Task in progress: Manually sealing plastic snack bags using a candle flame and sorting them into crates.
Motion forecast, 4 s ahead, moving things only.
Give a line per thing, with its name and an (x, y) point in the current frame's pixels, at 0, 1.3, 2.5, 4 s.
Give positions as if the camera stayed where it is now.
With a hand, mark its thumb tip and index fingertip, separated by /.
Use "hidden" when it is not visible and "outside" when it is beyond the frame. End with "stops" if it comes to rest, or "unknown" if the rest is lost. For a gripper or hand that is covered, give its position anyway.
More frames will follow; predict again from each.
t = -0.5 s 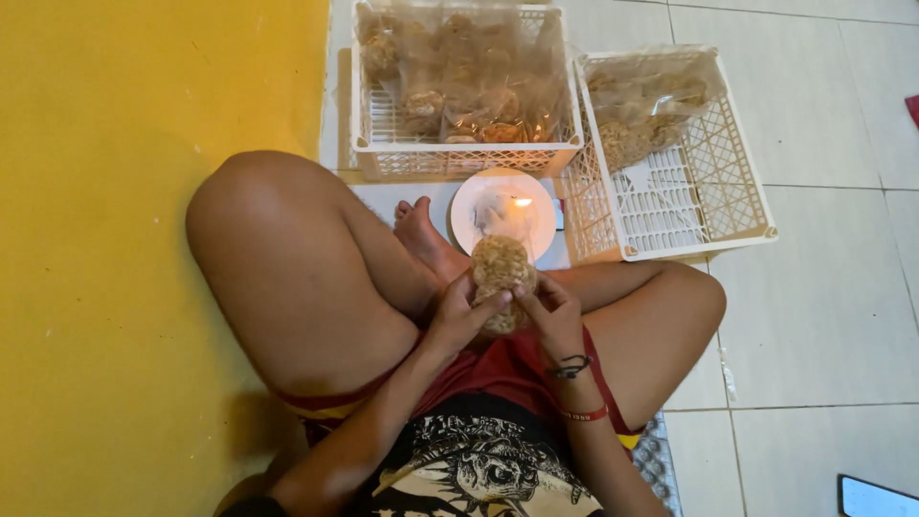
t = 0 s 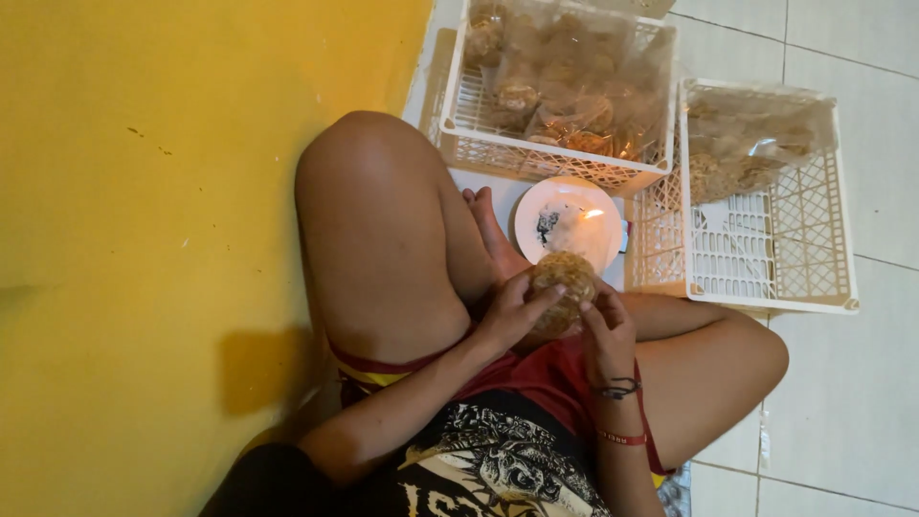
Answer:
clear plastic bag of round crackers: (561, 290) (562, 299) (558, 308) (562, 325)
left hand: (565, 291)/(565, 282) (575, 295)/(570, 286) (575, 296)/(566, 296) (571, 311)/(567, 312)
right hand: (578, 301)/(586, 278) (614, 290)/(607, 278) (582, 292)/(583, 297) (618, 293)/(599, 287)

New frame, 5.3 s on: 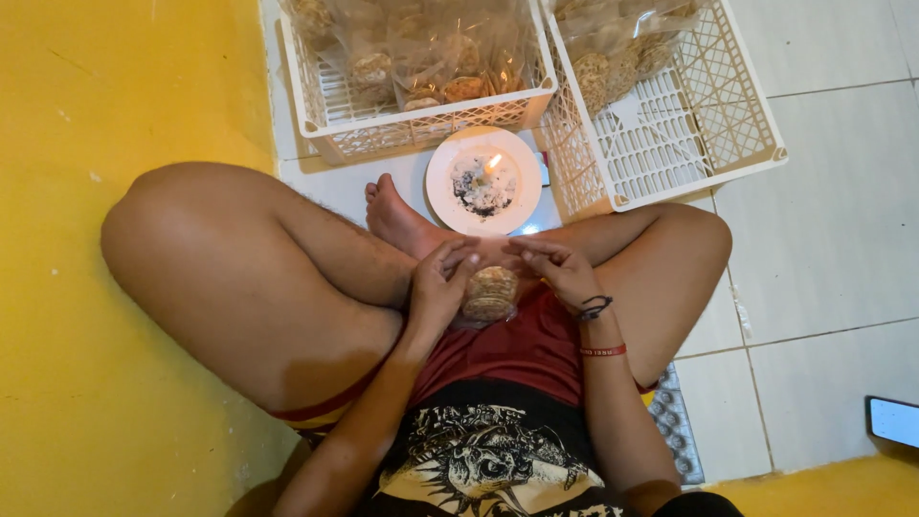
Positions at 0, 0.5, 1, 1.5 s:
right hand: (526, 257)/(515, 238) (534, 257)/(520, 239) (532, 259)/(518, 245) (553, 248)/(539, 250)

